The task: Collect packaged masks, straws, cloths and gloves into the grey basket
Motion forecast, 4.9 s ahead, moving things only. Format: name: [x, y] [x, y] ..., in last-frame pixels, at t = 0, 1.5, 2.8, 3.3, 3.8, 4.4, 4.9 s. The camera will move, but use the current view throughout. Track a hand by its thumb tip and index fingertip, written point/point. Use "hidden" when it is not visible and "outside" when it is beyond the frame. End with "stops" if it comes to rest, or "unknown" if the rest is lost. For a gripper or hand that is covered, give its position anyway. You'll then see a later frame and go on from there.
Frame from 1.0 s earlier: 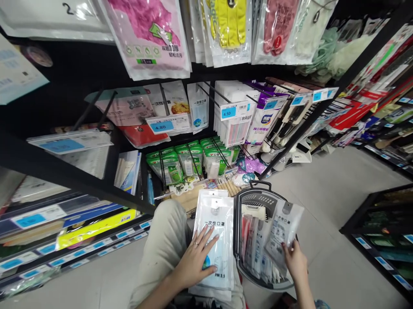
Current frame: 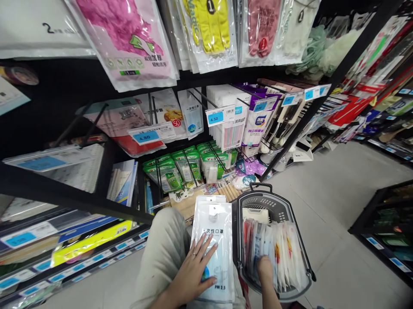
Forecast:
disposable mask packet: hidden [207, 253] [191, 262] [198, 267] [203, 261] [279, 222] [253, 243]
right hand: [262, 257]/[258, 260] [226, 245]/[225, 251] [200, 261]/[202, 245] [219, 261]/[221, 253] [216, 271]/[215, 270] [274, 237]/[279, 235] [253, 254]/[249, 253]

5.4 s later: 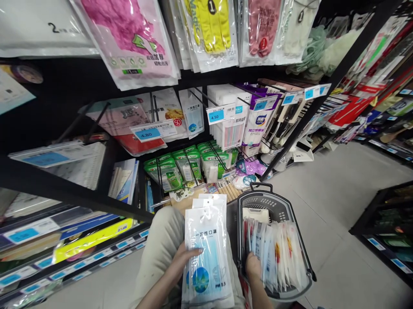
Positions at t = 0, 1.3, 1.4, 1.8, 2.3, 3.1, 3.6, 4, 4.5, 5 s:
disposable mask packet: [206, 255] [207, 256] [208, 256] [209, 256] [246, 247] [211, 258] [216, 260] [278, 237] [261, 246] [260, 245]
stack of disposable mask packets: [210, 252] [210, 254] [210, 254] [210, 254] [206, 254] [197, 267] [199, 268] [205, 255] stops

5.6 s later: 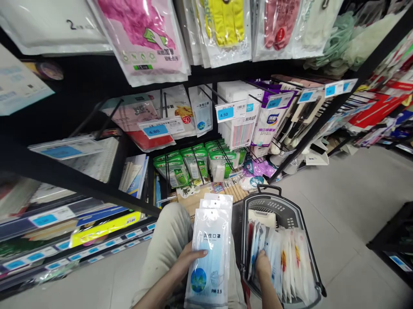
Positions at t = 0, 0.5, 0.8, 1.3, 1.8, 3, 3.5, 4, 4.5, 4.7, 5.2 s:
stack of disposable mask packets: [210, 252] [210, 250] [213, 252] [221, 250] [214, 244] [213, 244] [213, 244] [213, 244] [213, 245] [214, 245] [219, 244]

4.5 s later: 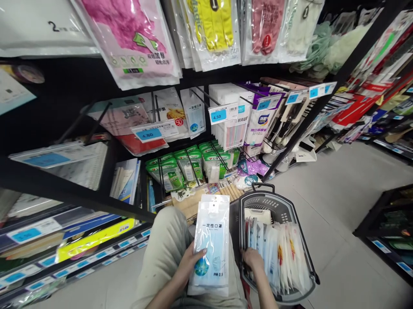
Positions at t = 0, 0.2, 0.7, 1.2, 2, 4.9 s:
stack of disposable mask packets: [211, 245] [212, 244] [217, 243] [211, 235] [214, 250] [224, 235]
left hand: [207, 249]/[207, 240] [208, 249]/[207, 241] [205, 245]/[207, 238] [197, 244]/[205, 234] [205, 246]/[208, 238] unknown

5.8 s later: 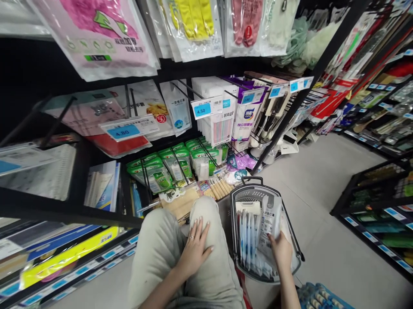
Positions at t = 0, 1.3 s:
stack of disposable mask packets: [270, 227] [257, 236]
right hand: [270, 234]/[275, 233] [254, 244]/[253, 245]

